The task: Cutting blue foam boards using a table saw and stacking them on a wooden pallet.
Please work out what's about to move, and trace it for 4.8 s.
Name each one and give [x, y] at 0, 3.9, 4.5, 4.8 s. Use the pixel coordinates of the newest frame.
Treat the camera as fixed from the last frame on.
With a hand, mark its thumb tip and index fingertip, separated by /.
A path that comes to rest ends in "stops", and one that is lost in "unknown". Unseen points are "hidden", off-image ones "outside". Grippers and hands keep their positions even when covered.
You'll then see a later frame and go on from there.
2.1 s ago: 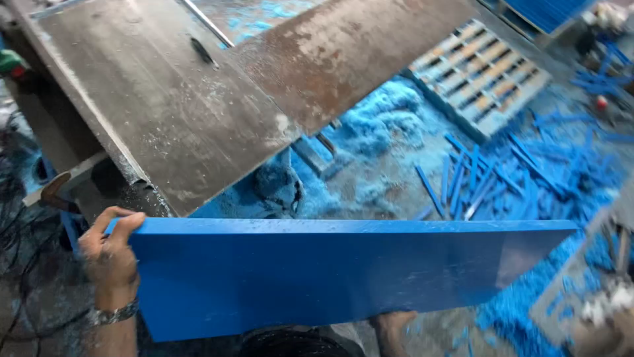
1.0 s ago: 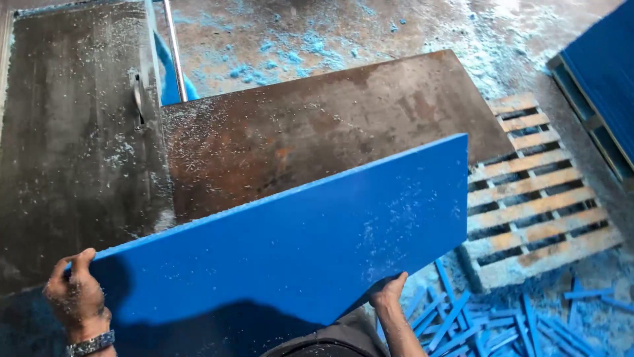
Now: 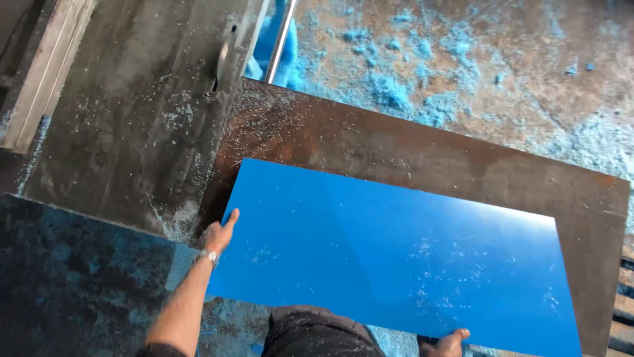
blue foam board: [391, 260] [391, 158] stops
rusty metal sliding saw table: [416, 198] [416, 198] [442, 184] [441, 182]
left hand: [236, 215]/[222, 231] [558, 39]/[560, 42] [459, 80]/[449, 78] [450, 96]/[439, 98]

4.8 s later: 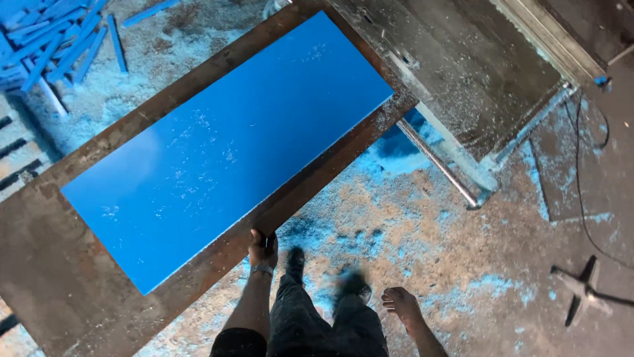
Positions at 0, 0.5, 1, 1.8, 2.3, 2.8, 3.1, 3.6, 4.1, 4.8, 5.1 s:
blue foam board: [233, 151] [233, 151] [233, 151] [250, 157] [285, 116] [316, 58] [326, 37] [333, 29] [321, 54] [325, 81] [322, 82]
rusty metal sliding saw table: [183, 193] [200, 183] [235, 151] stops
left hand: [250, 230]/[257, 225] [246, 237]/[252, 233] [238, 230]/[245, 243] [136, 211]/[120, 218] [187, 172]/[162, 188] [281, 93]/[256, 94] [379, 40]/[357, 24] [404, 31]/[382, 11] [372, 39]/[365, 40] [207, 127]/[185, 148] [208, 121]/[200, 142]
right hand: [388, 288]/[385, 291] [367, 187]/[367, 200] [322, 133]/[323, 157] [348, 134]/[348, 158] [376, 83]/[377, 100] [407, 13]/[412, 28] outside outside [434, 34]/[439, 54] [412, 51]/[413, 71] [413, 42]/[414, 62]

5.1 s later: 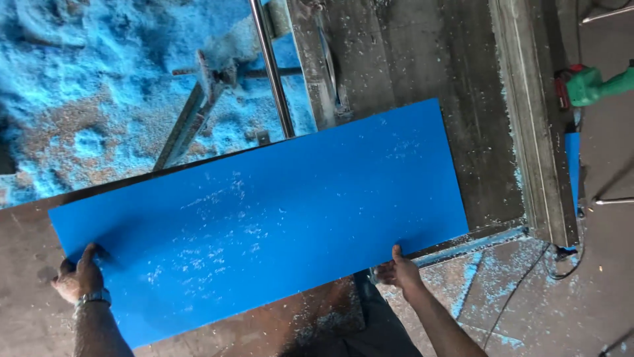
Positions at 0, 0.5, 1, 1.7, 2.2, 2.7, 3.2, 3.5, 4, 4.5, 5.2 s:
blue foam board: [272, 223] [322, 192] [332, 191] [336, 185] [359, 179] [357, 181] [341, 188] [344, 188] [350, 182] [344, 185] [344, 187]
left hand: [95, 243]/[80, 259] [155, 211]/[130, 219] [173, 202]/[157, 204] [191, 200]/[144, 207] [307, 275]/[279, 238] [303, 270]/[279, 236] stops
right hand: [397, 244]/[386, 264] [441, 221]/[428, 240] [461, 214]/[444, 232] [457, 209]/[442, 228] [427, 238]/[444, 191] [437, 234]/[450, 193] stops

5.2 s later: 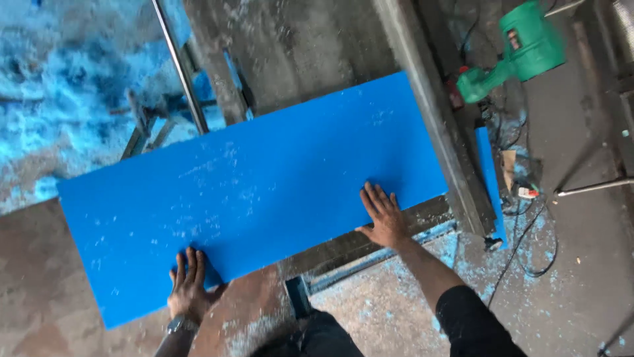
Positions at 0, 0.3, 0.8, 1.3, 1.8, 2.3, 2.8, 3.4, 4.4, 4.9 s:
blue foam board: [258, 196] [261, 189] [262, 190] [258, 191] [260, 188] [267, 185] [266, 184] [260, 181] [259, 156] [268, 167]
rusty metal sliding saw table: [69, 293] [69, 293] [69, 293] [114, 290] [113, 296] [72, 337] [73, 335] [103, 313] [146, 265] [89, 301]
left hand: [227, 281]/[197, 251] [225, 279]/[196, 249] [227, 280]/[198, 250] [229, 277]/[199, 247] [226, 277]/[197, 247] [227, 278]/[197, 247] [228, 278]/[198, 246] [228, 273]/[196, 241] [223, 252]/[191, 217] [226, 263]/[191, 229]
right hand: [356, 229]/[362, 194] [356, 230]/[362, 192] [356, 229]/[362, 192] [356, 226]/[363, 190] [356, 226]/[363, 190] [356, 226]/[362, 190] [356, 226]/[362, 190] [354, 222]/[362, 185] [353, 201]/[360, 163] [355, 210]/[362, 173]

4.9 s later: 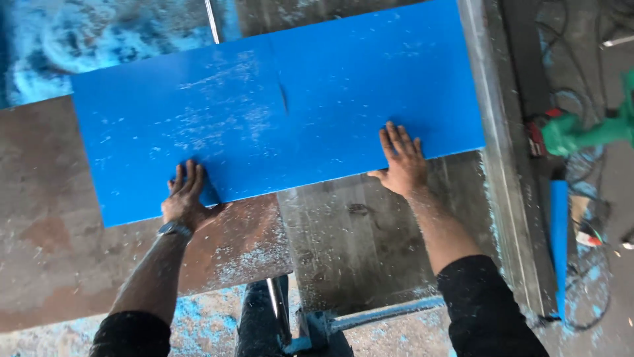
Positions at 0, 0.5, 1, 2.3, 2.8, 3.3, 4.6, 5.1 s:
blue foam board: [282, 111] [285, 108] [284, 104] [160, 121] [150, 113] [165, 93] [75, 119] [181, 157]
rusty metal sliding saw table: [79, 203] [70, 213] [80, 213] [120, 224] [59, 228] [64, 45] stops
left hand: [227, 207]/[197, 166] [229, 208]/[199, 166] [229, 207]/[198, 164] [208, 198]/[172, 160] [194, 191]/[159, 153] [183, 179]/[145, 142] outside [15, 202]/[9, 205]
right hand: [370, 174]/[383, 131] [369, 174]/[383, 130] [369, 172]/[383, 128] [387, 97]/[395, 51] [436, 233]/[452, 231] unknown

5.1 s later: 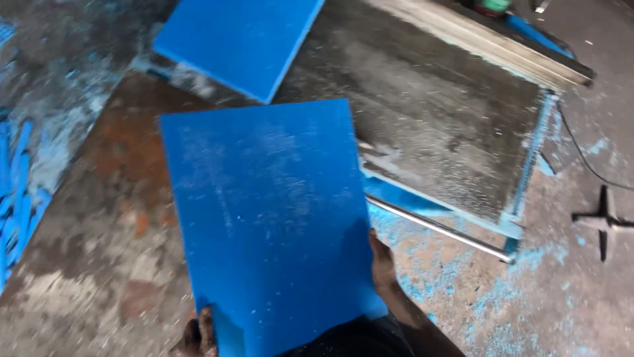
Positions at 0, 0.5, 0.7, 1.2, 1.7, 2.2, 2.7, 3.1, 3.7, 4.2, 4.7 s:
blue foam board: [272, 223] [469, 212] [485, 207] [507, 145] [488, 127] [476, 124] [476, 124] [476, 124] [476, 124] hidden hidden
blue foam board: [243, 32] [243, 32] [243, 32] [243, 32] [243, 32] [243, 32] [243, 32] [242, 20] [181, 89] [40, 306] outside
left hand: [225, 333]/[220, 344] [440, 214]/[415, 229] [448, 209]/[430, 220] [465, 151]/[456, 164] [386, 227]/[384, 235] [285, 240]/[289, 246] [174, 102]/[181, 108] [153, 40]/[152, 56] [103, 153]/[115, 163] outside outside
right hand: [371, 236]/[365, 237] [537, 251]/[513, 254] [559, 237]/[533, 241] [605, 220]/[565, 205] [509, 176]/[492, 174] [499, 165]/[494, 173] [269, 192]/[264, 180] [192, 177]/[202, 176] [171, 206]/[180, 207] [188, 282]/[199, 276] [179, 295]/[182, 287]

